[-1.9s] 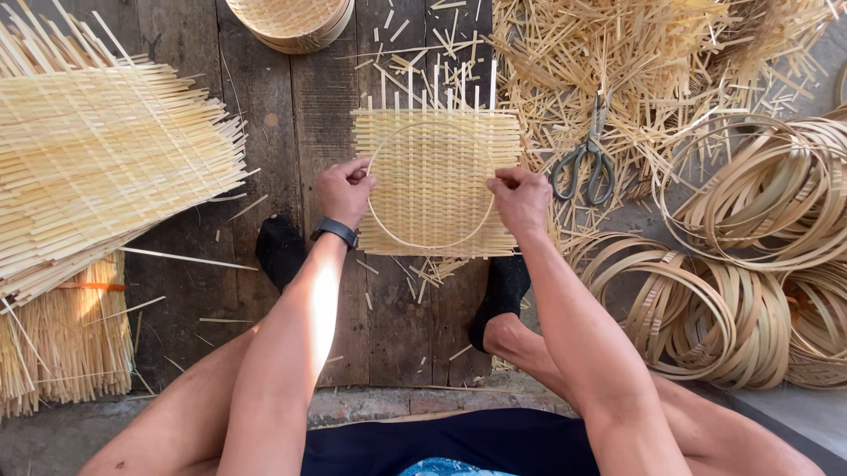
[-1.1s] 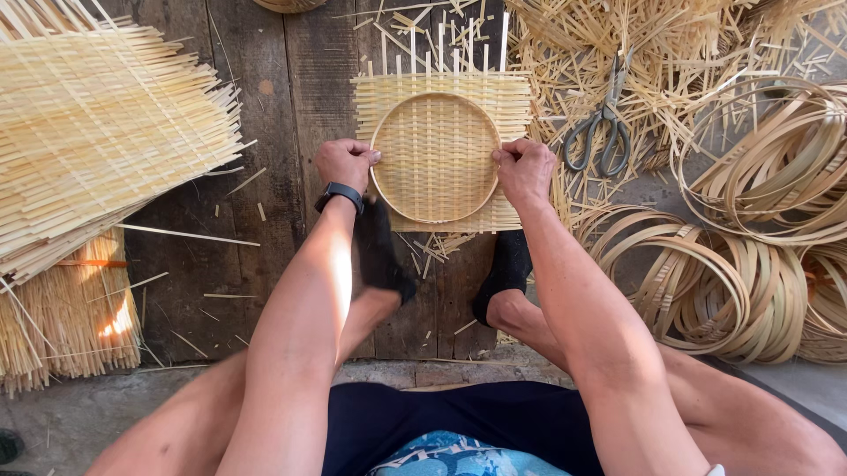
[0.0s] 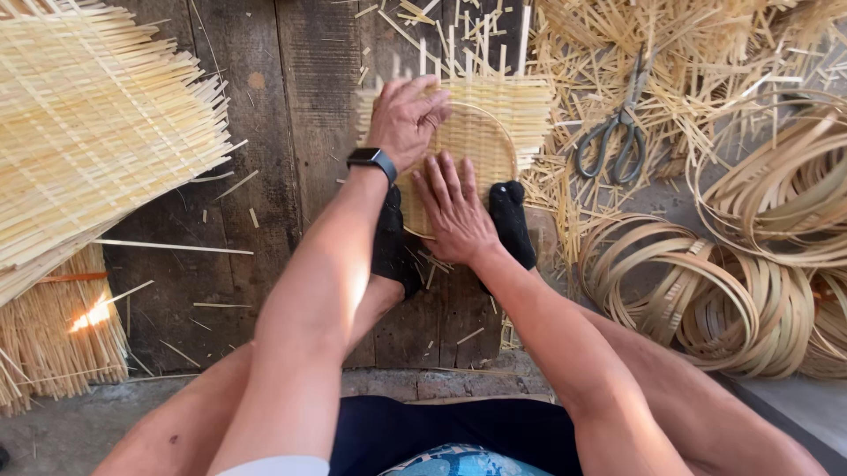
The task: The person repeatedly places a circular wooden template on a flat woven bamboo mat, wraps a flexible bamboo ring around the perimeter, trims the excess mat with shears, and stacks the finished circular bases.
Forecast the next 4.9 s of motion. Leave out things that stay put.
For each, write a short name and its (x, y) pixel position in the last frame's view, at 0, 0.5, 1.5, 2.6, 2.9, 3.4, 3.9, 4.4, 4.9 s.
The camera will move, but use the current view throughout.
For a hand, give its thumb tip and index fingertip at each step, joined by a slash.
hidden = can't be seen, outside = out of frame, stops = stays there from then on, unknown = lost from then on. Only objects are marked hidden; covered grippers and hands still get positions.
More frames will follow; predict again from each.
thin bamboo ring: (453, 169) (452, 166) (435, 171) (450, 183) (477, 154) (496, 158) (496, 158) (496, 158) (505, 166)
woven bamboo mat: (455, 159) (456, 154) (435, 171) (450, 183) (477, 154) (495, 161) (495, 161) (495, 161) (504, 169)
round wooden template with legs: hidden hidden hidden hidden hidden (441, 156) (446, 174) (450, 184) (458, 181)
large metal shears: (619, 128) (619, 128) (619, 128) (619, 128) (619, 128) (598, 142) (589, 219) (528, 203) (520, 178)
left hand: (451, 110)/(451, 91) (443, 102)/(444, 89) (435, 97)/(427, 107) (408, 138)/(385, 106) (454, 145)/(454, 120) (401, 204)/(401, 184) (457, 196)/(423, 134) (462, 212)/(434, 139) (485, 201)/(439, 145)
right hand: (417, 242)/(417, 170) (429, 225)/(416, 174) (477, 99)/(479, 126) (494, 74)/(494, 68) (672, 170)/(675, 173) (575, 177)/(613, 164) (559, 240)/(554, 249) (505, 219)/(515, 237) (532, 198)/(552, 188)

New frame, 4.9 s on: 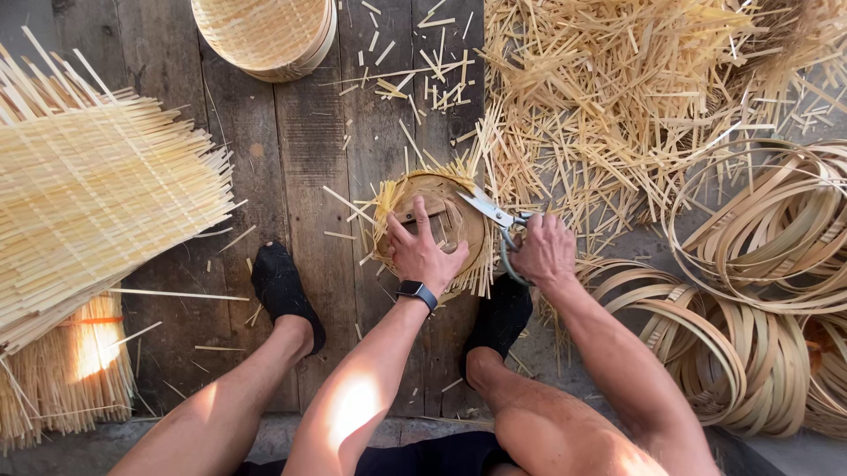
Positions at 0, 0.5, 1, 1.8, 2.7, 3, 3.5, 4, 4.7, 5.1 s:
large metal shears: (503, 221) (514, 217) (510, 210) (509, 208) (497, 209) (506, 217) (511, 217) (507, 214) (522, 227) (507, 213)
left hand: (464, 245)/(415, 194) (448, 260)/(438, 197) (430, 272)/(457, 214) (456, 258)/(448, 217) (454, 238)/(397, 203) (451, 256)/(425, 203) (438, 270)/(445, 213) (461, 242)/(420, 205) (447, 280)/(453, 230) (449, 276)/(442, 222)
right hand: (517, 240)/(538, 230) (530, 226)/(545, 224) (527, 220)/(545, 208) (525, 216)/(541, 203) (508, 224)/(529, 200) (520, 218)/(533, 208) (516, 225)/(536, 200) (503, 227)/(526, 202) (520, 221)/(537, 200) (527, 215)/(541, 203)

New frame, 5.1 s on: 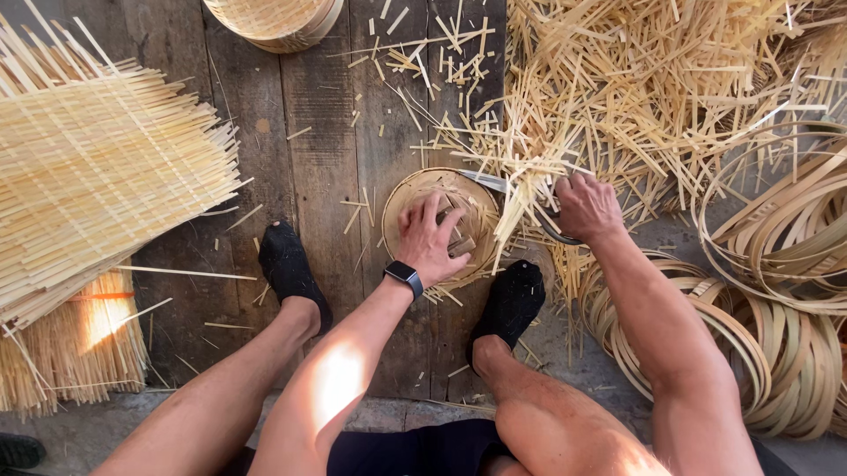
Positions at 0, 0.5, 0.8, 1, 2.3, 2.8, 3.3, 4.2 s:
thin bamboo ring: (441, 227) (441, 227) (444, 224) (441, 224) (457, 226) (454, 212) (443, 201) (405, 198)
woven bamboo mat: (441, 227) (441, 227) (444, 224) (441, 224) (457, 226) (454, 212) (443, 201) (405, 198)
round wooden template with legs: (441, 227) (439, 227) (438, 225) (435, 226) (450, 228) (448, 206) (446, 201) (567, 213)
large metal shears: (529, 196) (592, 175) (570, 253) (616, 162) (586, 176) stops
left hand: (464, 261)/(459, 205) (458, 263)/(458, 223) (462, 261)/(458, 213) (459, 251)/(442, 197) (407, 207)/(401, 203) (402, 220)/(410, 218) (408, 235)/(405, 247) (361, 169)/(345, 162)
right hand: (550, 198)/(567, 186) (579, 198)/(594, 195) (570, 261)/(589, 259) (615, 166)/(628, 166) (502, 236)/(502, 236) (504, 234)/(498, 238) (487, 228)/(512, 206) (596, 233)/(581, 206)

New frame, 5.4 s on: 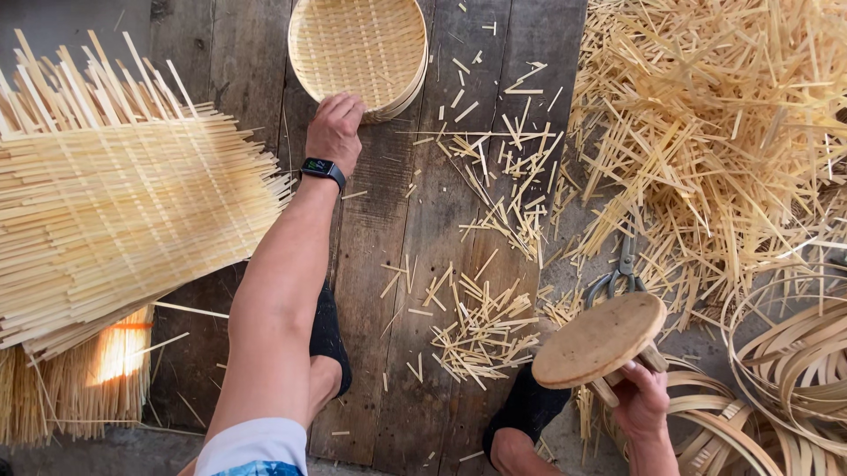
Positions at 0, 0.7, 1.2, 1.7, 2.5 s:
thin bamboo ring: (357, 46) (340, 53) stops
woven bamboo mat: (357, 46) (340, 53) stops
round wooden template with legs: (598, 341) (474, 289) (470, 285) (470, 285) hidden
woven bamboo mat: (132, 209) (132, 209) (91, 193) (61, 256) (479, 296)
left hand: (346, 117)/(360, 100) (391, 280)/(388, 260) (162, 281)/(144, 255) outside (407, 285)/(395, 268)
right hand: (629, 366)/(622, 342) (523, 314)/(517, 298) (539, 329)/(527, 325) (560, 335)/(545, 328) (530, 318)/(533, 304)

